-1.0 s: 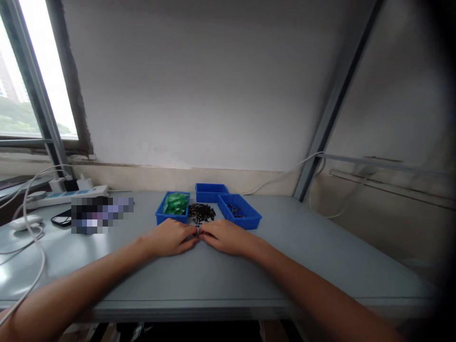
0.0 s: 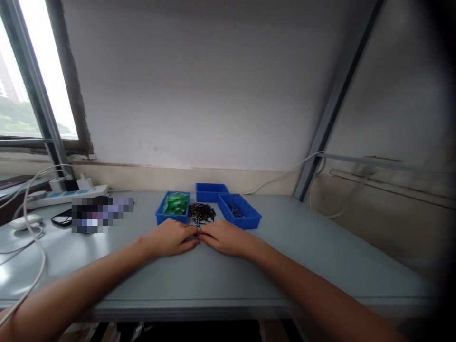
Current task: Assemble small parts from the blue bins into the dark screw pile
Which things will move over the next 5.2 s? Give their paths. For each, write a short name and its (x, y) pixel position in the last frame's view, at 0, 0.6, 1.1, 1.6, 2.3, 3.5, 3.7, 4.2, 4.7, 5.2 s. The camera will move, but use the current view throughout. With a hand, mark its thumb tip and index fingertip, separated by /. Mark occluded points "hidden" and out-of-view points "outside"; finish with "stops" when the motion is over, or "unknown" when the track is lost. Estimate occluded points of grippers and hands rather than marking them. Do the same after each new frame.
right hand: (200, 238)/(202, 243) (201, 235)/(203, 241) (203, 237)/(203, 238) (202, 245)/(201, 245) (202, 241)/(203, 242) (224, 214)/(228, 211) (210, 217)/(207, 212) (201, 229)/(195, 225) (200, 229)/(192, 229) (201, 228)/(194, 221)

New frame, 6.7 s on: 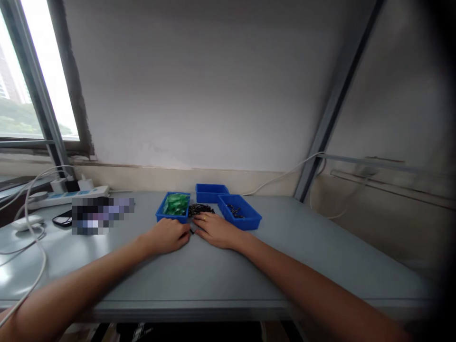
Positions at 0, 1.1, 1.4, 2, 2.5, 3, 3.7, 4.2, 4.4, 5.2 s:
left hand: (187, 234)/(182, 239) (191, 240)/(191, 241) (192, 239)/(192, 240) (195, 245)/(193, 246) (194, 243)/(191, 247) (192, 242)/(190, 246) stops
right hand: (194, 231)/(191, 224) (202, 239)/(201, 243) (202, 238)/(201, 242) (201, 240)/(200, 242) (199, 241)/(198, 243) (198, 239)/(200, 244) (200, 242)/(202, 246) (200, 242)/(202, 246) (200, 241)/(202, 245) (200, 240)/(203, 241)

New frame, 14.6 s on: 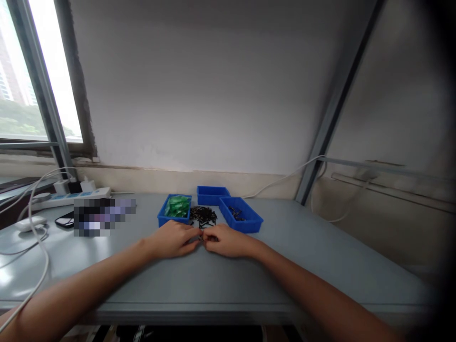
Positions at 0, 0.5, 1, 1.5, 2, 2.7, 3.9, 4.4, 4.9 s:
right hand: (207, 245)/(209, 249) (203, 245)/(203, 249) stops

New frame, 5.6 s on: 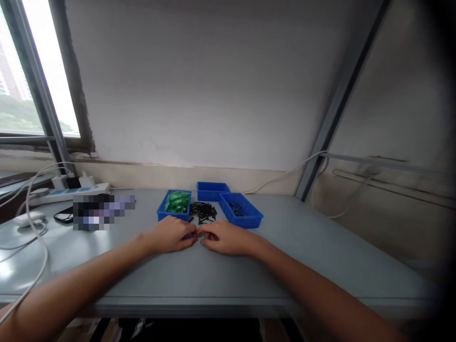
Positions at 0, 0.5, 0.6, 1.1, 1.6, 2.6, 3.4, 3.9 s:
right hand: (204, 242)/(199, 244) (204, 242)/(198, 244) (204, 242)/(198, 243) (204, 242)/(198, 243) (200, 235)/(199, 242) (199, 232)/(202, 235) (199, 235)/(201, 237) (199, 235)/(202, 238)

